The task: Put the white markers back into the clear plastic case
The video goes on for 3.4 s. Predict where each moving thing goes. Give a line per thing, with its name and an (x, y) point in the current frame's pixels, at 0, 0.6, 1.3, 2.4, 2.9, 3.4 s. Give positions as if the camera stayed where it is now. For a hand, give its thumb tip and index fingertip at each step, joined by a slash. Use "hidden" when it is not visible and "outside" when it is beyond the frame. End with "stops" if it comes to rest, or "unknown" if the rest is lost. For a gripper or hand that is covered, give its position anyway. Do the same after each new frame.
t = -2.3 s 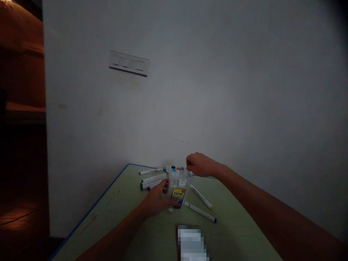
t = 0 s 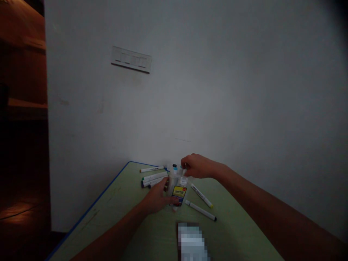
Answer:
left hand: (179, 200)/(174, 182) (179, 201)/(174, 182) (179, 202)/(175, 182) (180, 200)/(173, 179) (163, 198)/(158, 185) outside

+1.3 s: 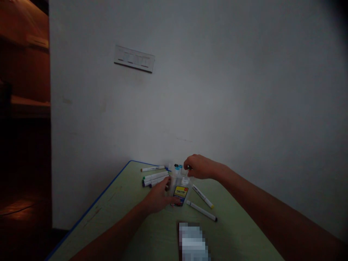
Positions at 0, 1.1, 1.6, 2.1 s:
left hand: (180, 201)/(176, 182) (182, 200)/(174, 178) (165, 197)/(159, 185) outside

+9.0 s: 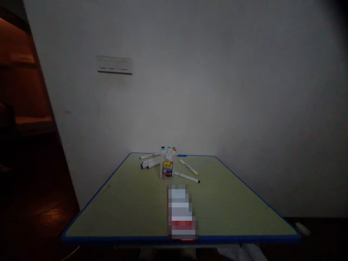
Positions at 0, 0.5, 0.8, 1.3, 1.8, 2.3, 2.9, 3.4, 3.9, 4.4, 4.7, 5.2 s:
white marker with black end: (187, 177) (187, 177) (187, 177) (187, 177) (187, 177) (187, 177) (190, 174) (194, 155) (170, 149) (168, 154) stops

